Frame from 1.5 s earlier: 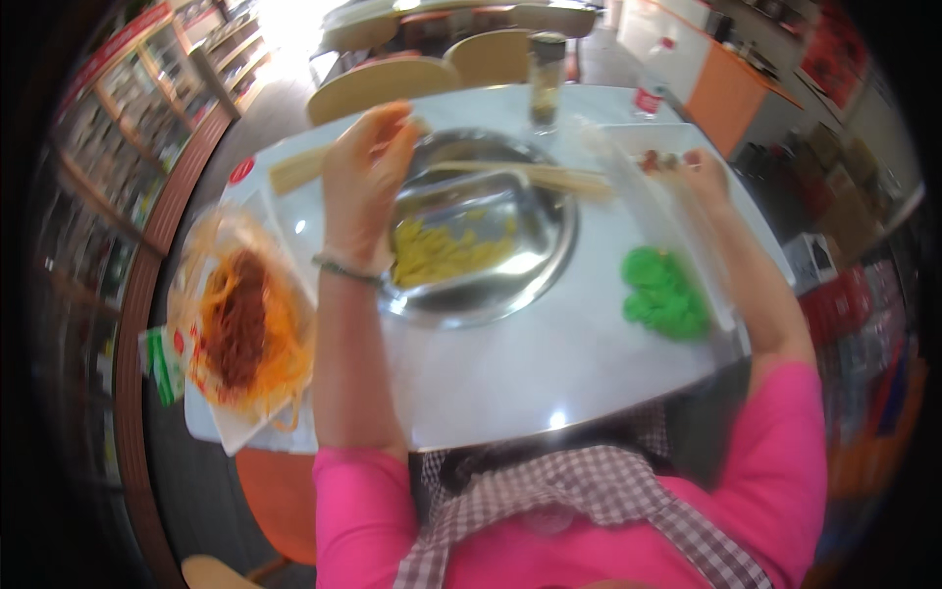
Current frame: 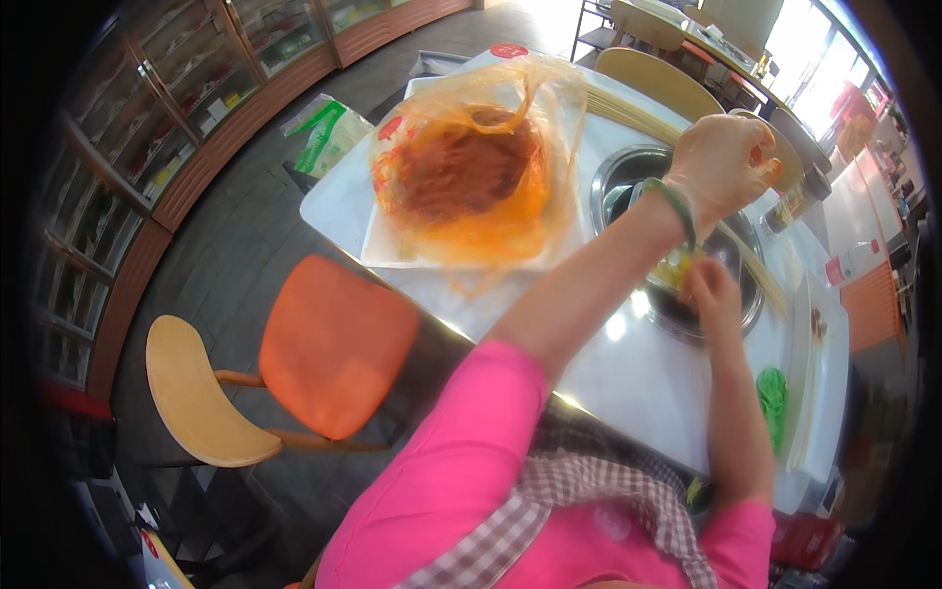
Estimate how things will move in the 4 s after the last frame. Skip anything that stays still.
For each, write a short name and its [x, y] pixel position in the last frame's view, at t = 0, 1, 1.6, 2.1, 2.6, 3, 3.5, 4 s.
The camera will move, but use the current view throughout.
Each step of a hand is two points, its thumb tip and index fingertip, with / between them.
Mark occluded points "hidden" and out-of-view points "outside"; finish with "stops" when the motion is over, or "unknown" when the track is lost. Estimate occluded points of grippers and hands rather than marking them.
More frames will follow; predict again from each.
left hand: [775, 170]/[764, 147] [419, 201]/[424, 189] [409, 188]/[408, 184] [414, 155]/[419, 148] [422, 180]/[437, 166] [430, 166]/[435, 163] [455, 154]/[471, 155] [440, 143]/[460, 144]
right hand: [691, 273]/[688, 271] [662, 300]/[662, 294] stops

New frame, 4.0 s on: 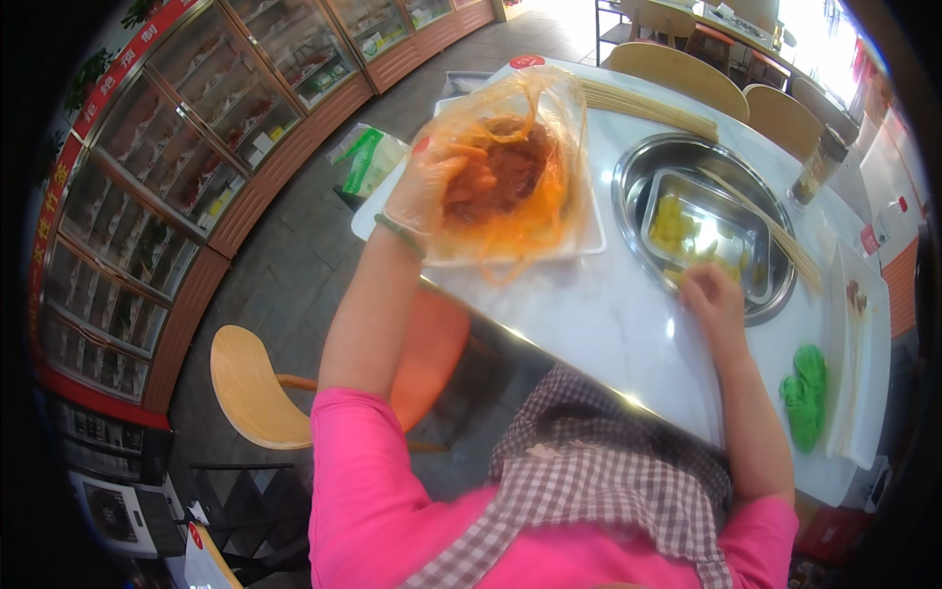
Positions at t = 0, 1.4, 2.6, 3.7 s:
left hand: [465, 156]/[482, 154] [484, 164]/[486, 161] [456, 158]/[448, 155] [457, 155]/[461, 148]

